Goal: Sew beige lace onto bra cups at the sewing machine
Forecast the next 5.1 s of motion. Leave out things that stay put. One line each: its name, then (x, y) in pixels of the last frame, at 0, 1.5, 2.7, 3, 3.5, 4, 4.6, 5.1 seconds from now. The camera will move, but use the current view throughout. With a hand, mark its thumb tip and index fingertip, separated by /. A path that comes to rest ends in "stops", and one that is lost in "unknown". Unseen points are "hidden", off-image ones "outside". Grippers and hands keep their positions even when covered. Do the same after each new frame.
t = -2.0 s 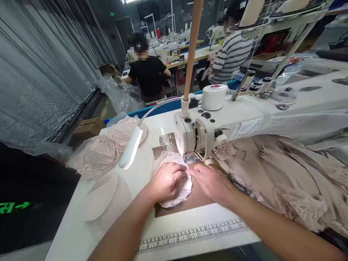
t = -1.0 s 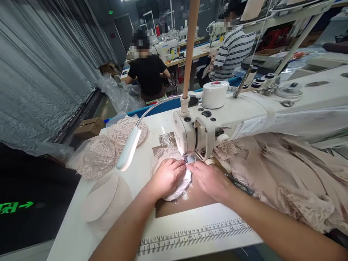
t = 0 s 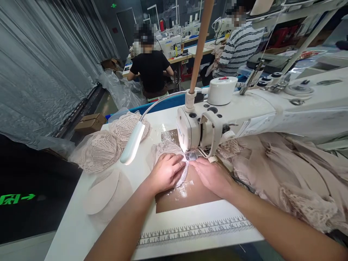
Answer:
beige lace bra cup: (171, 165) (169, 164) (170, 163) (170, 161) (169, 161) (169, 161) (169, 160) (166, 158)
left hand: (183, 171)/(188, 163) (186, 174)/(186, 172) (188, 178)/(190, 167) (188, 175)/(190, 165) (186, 178)/(187, 177) (188, 181)/(191, 176) (189, 177)/(191, 169) (186, 180)/(189, 167)
right hand: (197, 166)/(189, 163) (200, 173)/(189, 172) (198, 173)/(191, 174) (199, 171)/(190, 169) (199, 169)/(191, 167) (195, 176)/(194, 180) (198, 174)/(191, 175) (198, 168)/(188, 162)

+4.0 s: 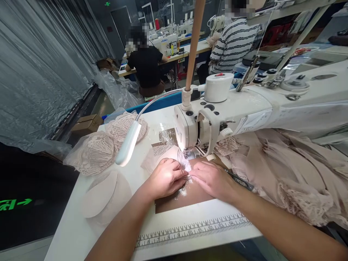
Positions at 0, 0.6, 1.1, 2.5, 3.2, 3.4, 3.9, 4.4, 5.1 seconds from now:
beige lace bra cup: (167, 160) (167, 159) (164, 158) (161, 156) (150, 156) (145, 155) stops
beige lace bra cup: (105, 196) (105, 196) (105, 196) (105, 196) (105, 196) (105, 196) (109, 209) (188, 195) (186, 191)
left hand: (187, 181)/(189, 175) (188, 176)/(190, 168) (185, 180)/(187, 166) (181, 168)/(185, 160) (166, 158)/(169, 152) (164, 159)/(167, 152) (96, 203)/(95, 202) (178, 181)/(182, 162) (179, 165)/(184, 162)
right hand: (194, 174)/(193, 179) (197, 172)/(190, 173) (196, 167)/(186, 161) (197, 167)/(186, 163) (196, 169)/(187, 166) (195, 169)/(186, 165) (196, 170)/(188, 167) (197, 182)/(203, 190) (196, 172)/(194, 174)

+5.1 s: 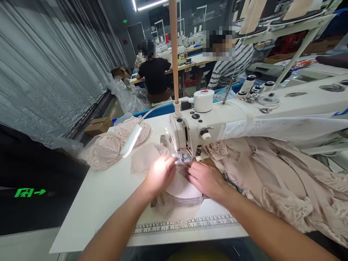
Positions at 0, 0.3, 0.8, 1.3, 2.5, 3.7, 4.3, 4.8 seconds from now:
beige lace bra cup: (181, 190) (181, 190) (177, 188) (172, 184) (169, 181) (169, 174) (168, 166) (168, 164)
left hand: (174, 165)/(179, 163) (181, 176)/(184, 170) (180, 174)/(183, 161) (180, 177)/(183, 171) (181, 176)/(187, 168) (178, 170)/(186, 164) (179, 176)/(182, 164) (176, 175)/(175, 173)
right hand: (190, 173)/(189, 175) (189, 174)/(184, 167) (187, 171)/(184, 166) (194, 168)/(186, 168) (193, 167)/(185, 166) (192, 169)/(186, 168) (193, 168)/(184, 166) (192, 170)/(185, 171)

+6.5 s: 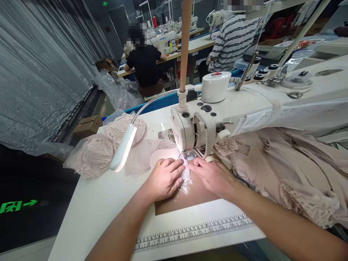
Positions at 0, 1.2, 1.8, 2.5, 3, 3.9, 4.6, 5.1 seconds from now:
beige lace bra cup: (170, 164) (170, 165) (170, 164) (167, 159) (165, 156) (173, 170) (173, 175) (174, 173)
left hand: (183, 180)/(187, 167) (183, 187)/(189, 180) (183, 173)/(188, 165) (181, 170)/(187, 165) (179, 167)/(186, 160) (183, 175)/(181, 170) (189, 178)/(190, 166) (188, 178)/(189, 166)
right hand: (199, 169)/(188, 166) (203, 178)/(191, 180) (201, 183)/(193, 184) (198, 171)/(191, 173) (201, 168)/(189, 164) (202, 165)/(191, 164) (199, 175)/(196, 180) (199, 176)/(193, 178)

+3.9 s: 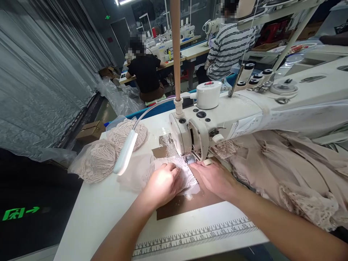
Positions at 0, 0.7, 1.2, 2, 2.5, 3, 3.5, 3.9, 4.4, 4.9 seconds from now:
beige lace bra cup: (174, 174) (174, 179) (175, 177) (170, 168) (169, 166) (164, 162) (151, 167) (176, 202) (180, 204) (182, 216)
dark metal thread snips: (243, 185) (243, 185) (243, 185) (243, 185) (243, 185) (243, 185) (220, 173) (220, 171) (220, 186) (189, 182)
left hand: (183, 178)/(182, 173) (189, 182)/(190, 170) (188, 181)/(189, 169) (184, 176)/(186, 164) (179, 175)/(186, 167) (178, 172)/(180, 160) (168, 171)/(172, 169) (195, 240)/(204, 228) (177, 183)/(173, 179) (183, 189)/(188, 185)
right hand: (202, 169)/(191, 168) (199, 179)/(197, 183) (200, 179)/(193, 181) (199, 178)/(190, 177) (196, 178)/(191, 178) (194, 179)/(187, 172) (243, 181)/(226, 175) (225, 172)/(228, 176) (227, 189)/(209, 177) (192, 182)/(183, 174)

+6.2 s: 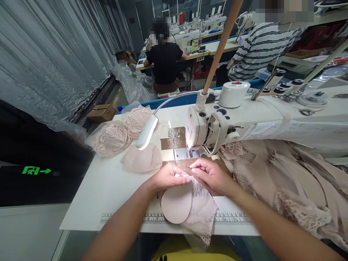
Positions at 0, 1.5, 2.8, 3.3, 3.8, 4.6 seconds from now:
beige lace bra cup: (141, 158) (141, 158) (170, 186) (171, 201) (172, 202) (177, 203)
beige lace bra cup: (185, 204) (199, 212) (222, 214) stops
dark metal thread snips: (193, 169) (203, 178) (200, 173) (191, 173) stops
left hand: (192, 181)/(186, 186) (192, 181)/(190, 184) (179, 169)/(175, 170) (184, 174)/(180, 173) (185, 177)/(185, 180) (177, 191)/(180, 183)
right hand: (193, 170)/(191, 172) (198, 180)/(189, 173) (194, 178)/(189, 170) (185, 174)/(184, 177) (188, 176)/(182, 170) (187, 174)/(188, 177)

